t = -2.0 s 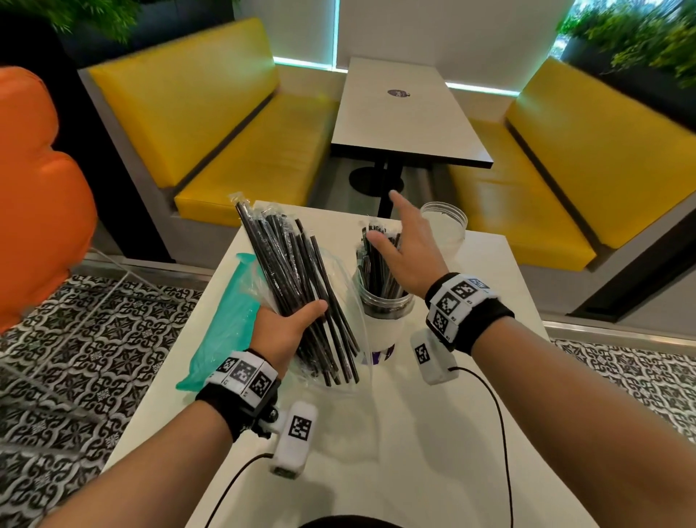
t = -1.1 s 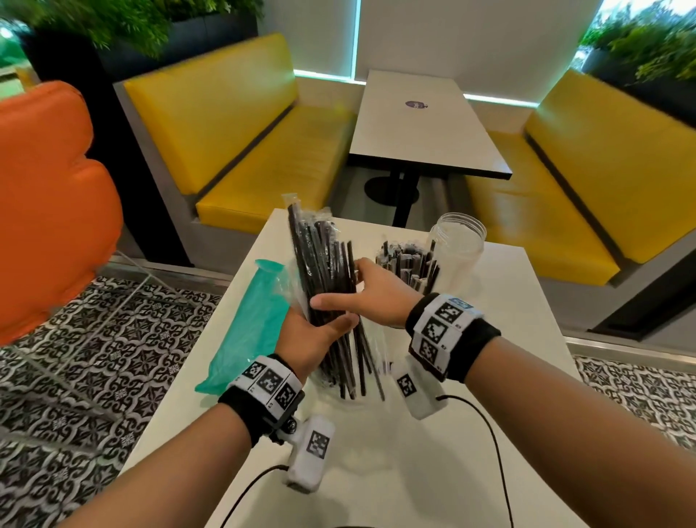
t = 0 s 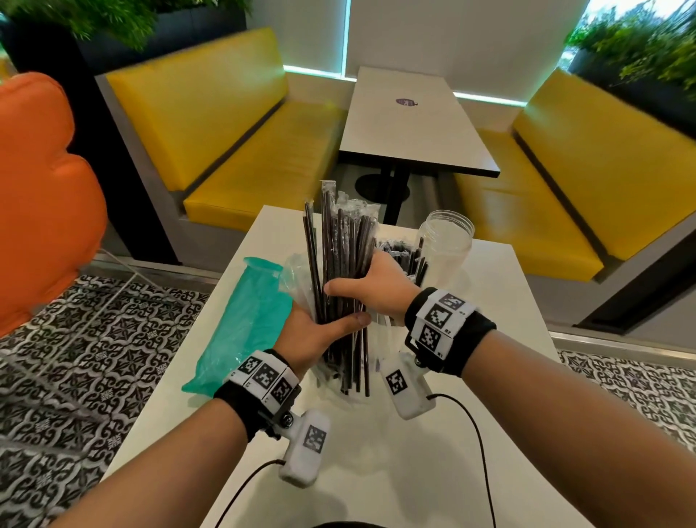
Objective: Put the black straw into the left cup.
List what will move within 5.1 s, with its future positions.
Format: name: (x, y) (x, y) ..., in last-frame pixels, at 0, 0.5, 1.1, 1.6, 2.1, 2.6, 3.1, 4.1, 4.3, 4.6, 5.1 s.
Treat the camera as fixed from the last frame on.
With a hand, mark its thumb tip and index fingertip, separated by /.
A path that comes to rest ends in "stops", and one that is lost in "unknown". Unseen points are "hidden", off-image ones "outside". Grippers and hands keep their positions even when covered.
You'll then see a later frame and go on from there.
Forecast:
bundle of wrapped black straws: (344, 285) (339, 287) (335, 288) (341, 287) (312, 281) (302, 273) (299, 276) (299, 275) (298, 275) (300, 280) (300, 280)
clear plastic bag: (337, 354) (340, 352) (338, 354) (344, 353) (341, 337) (341, 328) (338, 331) stops
left hand: (367, 312)/(336, 280) (363, 303)/(331, 269) (342, 289)/(329, 272) (349, 291)/(341, 280) (339, 298)/(338, 304) (329, 288)/(321, 286) (326, 290)/(319, 291) (324, 291)/(318, 293) stops
right hand: (328, 287)/(330, 265) (322, 274)/(320, 257) (333, 265)/(328, 251) (346, 268)/(345, 259) (384, 219)/(385, 217) (416, 183)/(426, 175) (404, 196)/(409, 190) (372, 259)/(394, 248) (368, 283)/(391, 262) (381, 242)/(416, 202) (374, 260)/(374, 231)

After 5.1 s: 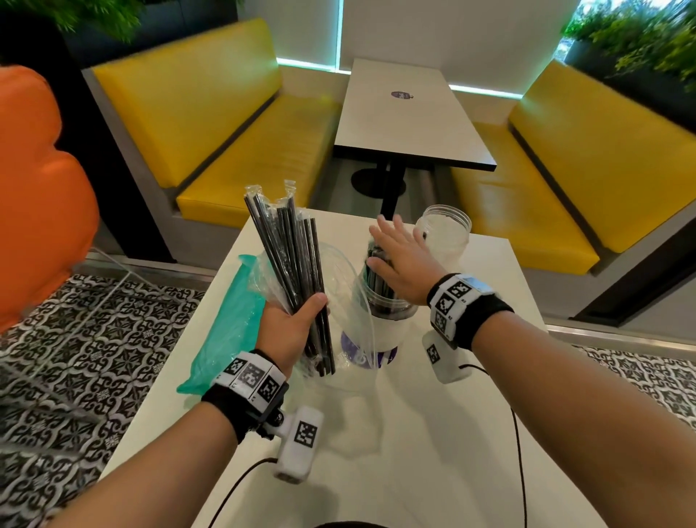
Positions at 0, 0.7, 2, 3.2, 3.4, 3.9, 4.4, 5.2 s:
bundle of wrapped black straws: (296, 279) (323, 277) (319, 278) (323, 284) (328, 284) (319, 282) stops
clear plastic bag: (332, 332) (331, 348) (345, 330) (355, 338) (360, 339) (351, 338) stops
left hand: (325, 292)/(318, 295) (349, 298)/(351, 292) (330, 289)/(342, 305) (332, 295)/(344, 310) (337, 295)/(349, 310) (329, 292)/(339, 303) stops
right hand: (370, 258)/(370, 227) (306, 287)/(320, 270) (386, 229)/(384, 234) (391, 265)/(394, 247) (386, 275)/(387, 257) (406, 223)/(419, 216) (385, 254)/(392, 248) (377, 241)/(413, 171)

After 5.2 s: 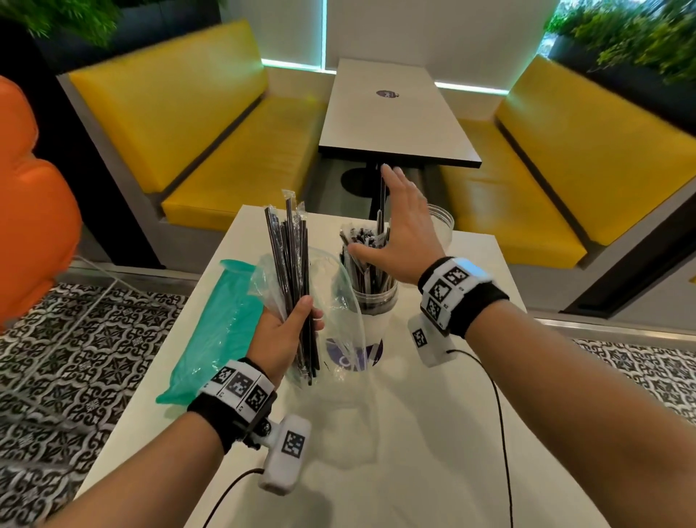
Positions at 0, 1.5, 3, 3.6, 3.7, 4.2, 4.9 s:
bundle of wrapped black straws: (295, 285) (321, 295) (340, 278) (393, 219) (394, 218) (390, 227) (372, 225)
clear plastic bag: (326, 340) (327, 366) (313, 338) (307, 339) (309, 340) (312, 338) (306, 337)
left hand: (303, 296)/(315, 310) (339, 318)/(339, 301) (346, 319)/(328, 305) (278, 304)/(307, 311) (278, 303)/(308, 312) (286, 295)/(304, 312) (282, 294)/(300, 306)
right hand: (352, 243)/(386, 171) (305, 301)/(312, 282) (315, 274)/(323, 272) (367, 219)/(375, 220) (371, 215)/(380, 222) (366, 222)/(387, 233) (349, 230)/(363, 222)

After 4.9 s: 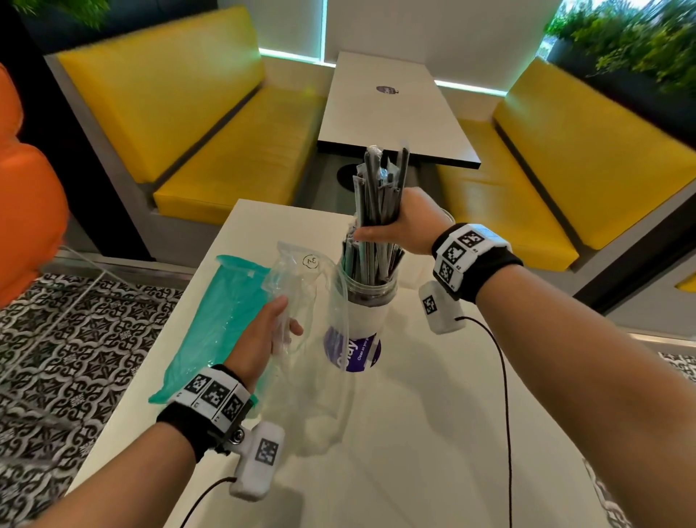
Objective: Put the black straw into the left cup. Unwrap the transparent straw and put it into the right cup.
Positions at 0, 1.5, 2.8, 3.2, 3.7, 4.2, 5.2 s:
bundle of wrapped black straws: (377, 226) (380, 218) (371, 238) (366, 246) stops
clear plastic bag: (308, 340) (313, 325) (310, 330) (312, 336) (306, 336) (306, 335) (169, 394)
teal bag of transparent straws: (217, 327) (217, 327) (217, 327) (217, 327) (217, 327) (217, 327) (250, 325)
left hand: (284, 294)/(301, 308) (284, 283)/(302, 291) (277, 284)/(299, 288) (279, 285)/(300, 290) (271, 287)/(293, 290) (284, 290)/(294, 300) (146, 341)/(167, 368)
right hand: (354, 230)/(368, 222) (359, 225)/(365, 211) (348, 253)/(365, 217) (372, 231)/(379, 235) (347, 240)/(343, 216) (351, 258)/(353, 216) (249, 319)/(273, 304)

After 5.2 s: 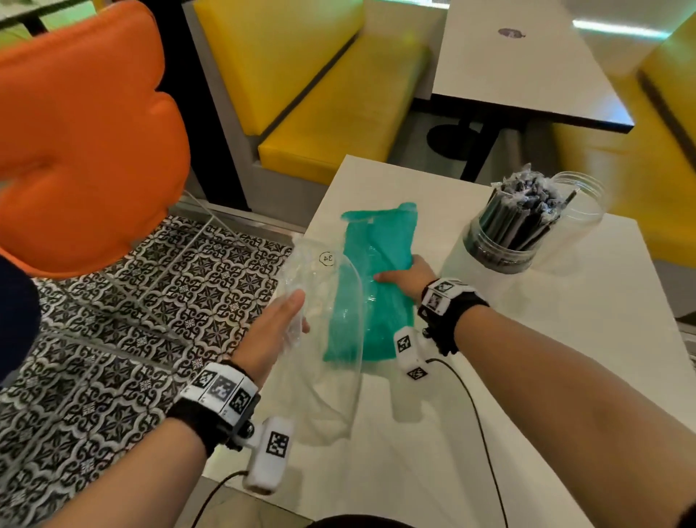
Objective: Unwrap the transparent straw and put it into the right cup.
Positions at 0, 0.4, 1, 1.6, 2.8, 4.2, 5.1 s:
clear plastic bag: (321, 337) (369, 316) (342, 335) (379, 288) stops
teal bag of transparent straws: (375, 283) (494, 184) (460, 271) (468, 318) (473, 320) (483, 297) (544, 347)
left hand: (300, 285)/(309, 312) (358, 255)/(341, 265) (351, 346)/(343, 320) (381, 294)/(383, 279) (450, 312)/(425, 281) (433, 314)/(437, 266) (536, 384)/(513, 317)
right hand: (370, 277)/(390, 266) (483, 203)/(522, 167) (456, 282)/(479, 241) (464, 320)/(480, 274) (518, 249)/(508, 242) (508, 276)/(572, 211) (505, 383)/(527, 311)

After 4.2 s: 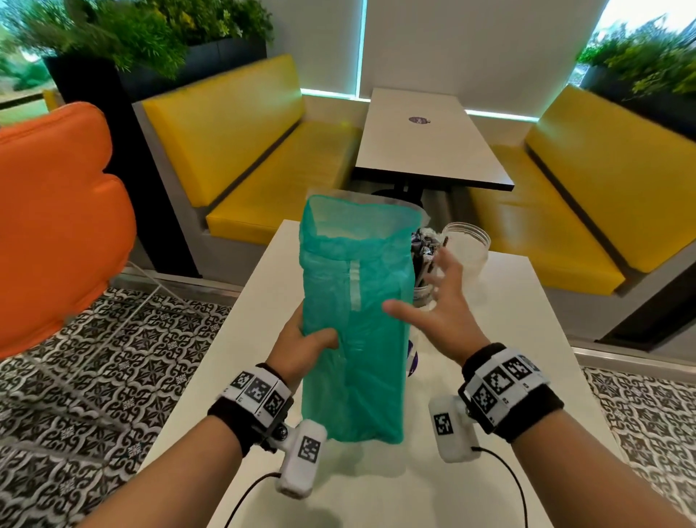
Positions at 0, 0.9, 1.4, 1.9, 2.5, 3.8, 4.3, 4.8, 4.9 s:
teal bag of transparent straws: (357, 321) (404, 360) (406, 369) (402, 366) (398, 334) (377, 389) (380, 383) (379, 366) (378, 368)
empty clear plastic cup: (463, 255) (463, 255) (463, 255) (463, 255) (467, 256) (506, 357) stops
left hand: (335, 345)/(339, 304) (426, 396)/(408, 342) (423, 409)/(403, 363) (414, 381)/(396, 348) (408, 353)/(388, 323) (385, 401)/(373, 364) (388, 396)/(379, 351) (384, 369)/(377, 325) (383, 372)/(376, 327)
right hand: (384, 304)/(430, 251) (410, 404)/(425, 337) (410, 422)/(406, 363) (416, 372)/(410, 336) (450, 247)/(500, 233) (445, 359)/(497, 301) (386, 350)/(393, 315) (392, 326)/(392, 302) (393, 316)/(397, 294)

